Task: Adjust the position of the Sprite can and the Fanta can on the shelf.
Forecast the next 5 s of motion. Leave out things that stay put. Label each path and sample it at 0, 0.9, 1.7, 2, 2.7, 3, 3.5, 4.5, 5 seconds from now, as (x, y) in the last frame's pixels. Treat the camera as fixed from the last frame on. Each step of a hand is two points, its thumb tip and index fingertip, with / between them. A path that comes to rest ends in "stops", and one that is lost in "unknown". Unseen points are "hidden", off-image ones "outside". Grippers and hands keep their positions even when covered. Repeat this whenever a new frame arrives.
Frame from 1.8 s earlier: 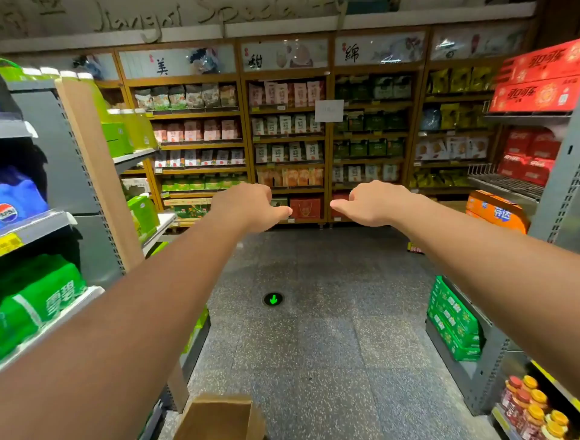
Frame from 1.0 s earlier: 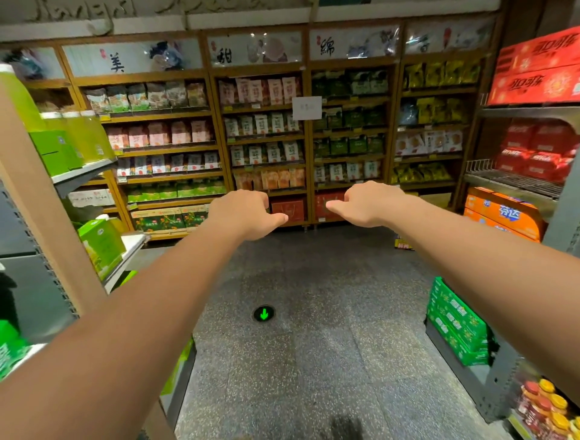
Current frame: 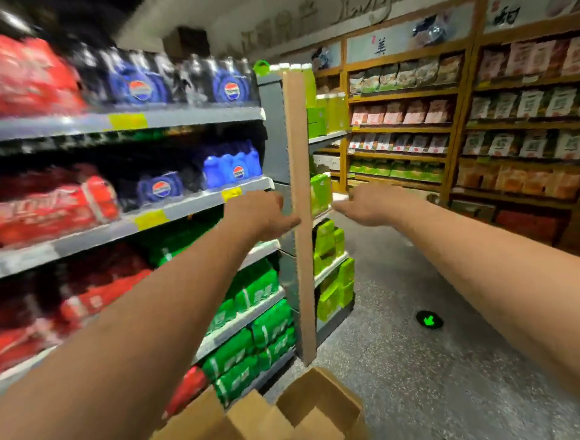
left hand: (303, 216)/(278, 211) outside unknown
right hand: (329, 199)/(352, 202) outside unknown

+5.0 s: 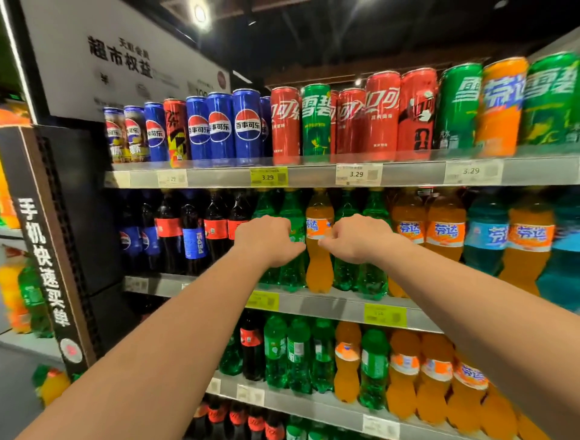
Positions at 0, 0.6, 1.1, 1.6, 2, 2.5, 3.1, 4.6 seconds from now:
green Sprite can: (315, 121) (315, 121) (315, 121) (315, 121) (315, 121) (317, 120) (322, 110) (527, 83)
left hand: (305, 239)/(287, 227) (300, 176)/(291, 172) (304, 140)/(296, 141) (296, 143)/(295, 142) (291, 142)/(292, 139) (289, 144)/(287, 138) (292, 143)/(291, 141) (452, 134)/(449, 132)
right hand: (317, 237)/(337, 244) (313, 156)/(322, 158) (309, 131)/(330, 115) (299, 138)/(324, 132) (298, 141)/(325, 131) (300, 140)/(324, 133) (303, 121)/(332, 114) (487, 106)/(522, 105)

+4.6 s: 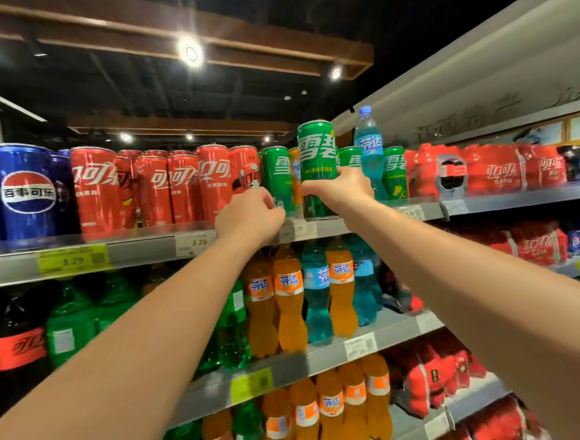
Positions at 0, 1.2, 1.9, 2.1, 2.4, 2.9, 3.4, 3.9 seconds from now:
green Sprite can: (318, 169) (345, 170) (345, 169) (348, 168) (339, 164) (316, 163) (304, 169) (301, 171)
orange Fanta can: (295, 177) (295, 177) (310, 179) (312, 165) (306, 154) (284, 146) (272, 160) (271, 167)
left hand: (279, 204)/(276, 202) (320, 153)/(293, 147) (319, 143)/(300, 137) (321, 130)/(300, 117) (313, 115)/(283, 101) (291, 100)/(256, 86) (280, 116)/(247, 101) (278, 125)/(241, 103)
right hand: (298, 183)/(318, 182) (331, 182)/(342, 178) (331, 181)/(341, 177) (334, 179)/(343, 177) (323, 174)/(333, 175) (306, 169)/(323, 163) (290, 180)/(308, 176) (290, 181)/(313, 172)

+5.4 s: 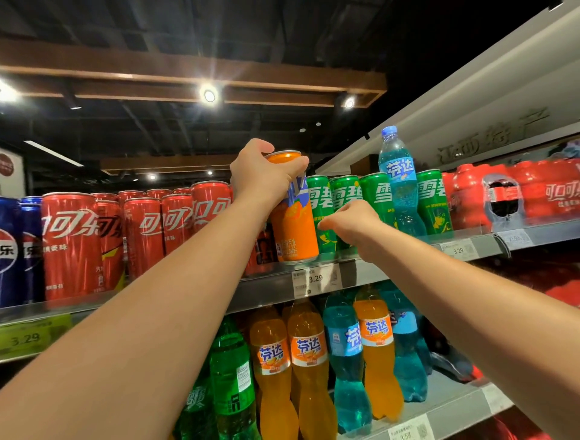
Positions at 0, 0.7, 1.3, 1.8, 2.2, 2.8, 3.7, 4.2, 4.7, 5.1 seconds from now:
orange Fanta can: (291, 208) (368, 207) (453, 203) (471, 189) (458, 190) (451, 192) stops
blue Fanta plastic bottle: (400, 181) (400, 181) (400, 181) (400, 181) (400, 181) (400, 181) (400, 181) (405, 189) (429, 160) (419, 170)
left hand: (303, 152)/(270, 142) (387, 151)/(354, 149) (444, 139)/(441, 160) (452, 172)/(443, 187) (434, 186)/(430, 196) (422, 193)/(425, 206) (416, 157)/(384, 142) (422, 161)/(381, 160) (450, 124)/(413, 124) (436, 136)/(408, 137)
right hand: (317, 224)/(330, 221) (361, 218)/(365, 212) (449, 215)/(452, 210) (464, 191)/(473, 188) (451, 193)/(463, 187) (442, 196)/(454, 194) stops

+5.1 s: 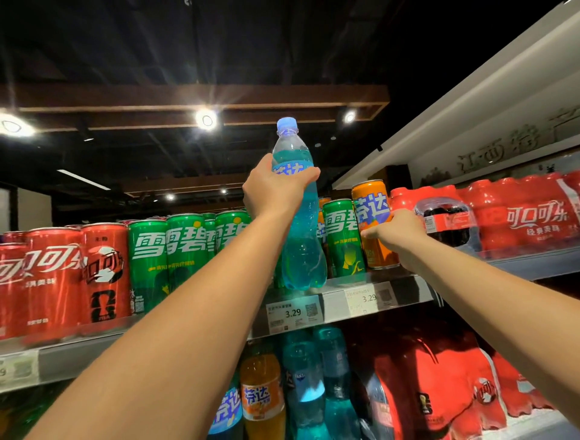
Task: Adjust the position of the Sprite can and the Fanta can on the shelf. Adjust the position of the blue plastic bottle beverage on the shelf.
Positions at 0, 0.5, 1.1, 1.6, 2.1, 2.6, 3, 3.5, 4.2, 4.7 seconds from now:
orange Fanta can: (375, 225) (372, 226) (371, 226) (369, 227) (369, 233) (367, 238) (368, 240) (370, 246) stops
blue Fanta plastic bottle: (297, 205) (296, 222) (289, 239) (289, 247) (289, 249) (288, 256) (290, 254) (270, 269) (251, 278) (247, 283)
green Sprite can: (343, 239) (343, 239) (343, 239) (343, 239) (343, 239) (343, 239) (343, 239) (341, 240) (322, 243) (307, 244)
left hand: (318, 163)/(292, 166) (315, 179)/(290, 179) (309, 193)/(284, 191) (312, 202)/(287, 199) (310, 203)/(284, 197) (309, 208)/(284, 205) (310, 207)/(283, 200) (293, 221)/(266, 215) (279, 228)/(249, 222) (278, 233)/(238, 218)
right hand: (359, 228)/(376, 225) (356, 232)/(369, 227) (356, 231)/(368, 226) (357, 233)/(367, 227) (357, 241)/(368, 231) (353, 244)/(371, 237) (360, 230)/(378, 230) (316, 208)/(337, 197) (293, 211)/(316, 208) (280, 212)/(297, 208)

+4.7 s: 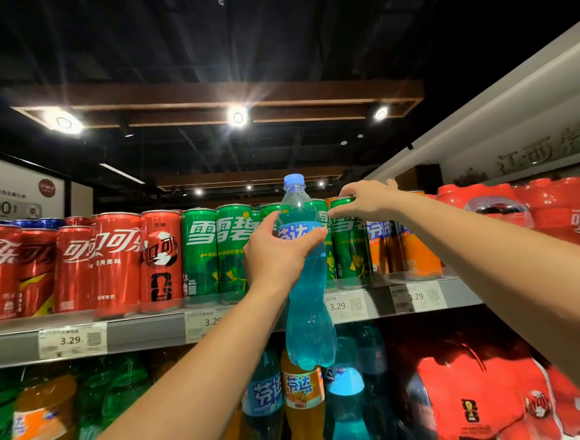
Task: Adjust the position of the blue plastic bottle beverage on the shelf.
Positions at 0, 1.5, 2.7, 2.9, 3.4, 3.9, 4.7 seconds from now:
blue Fanta plastic bottle: (304, 272) (347, 335) outside (403, 425) (396, 396) (389, 388) (386, 393)
left hand: (329, 226)/(285, 210) (378, 295)/(343, 265) (343, 383)/(371, 389) (341, 377)/(376, 387) (346, 382)/(373, 393) (343, 387)/(369, 395) (345, 391)/(367, 397)
right hand: (324, 206)/(339, 202) (337, 361)/(332, 309) outside/(390, 415) (390, 438)/(386, 397) (384, 406)/(387, 368) (377, 409)/(388, 373) (375, 410)/(381, 385)

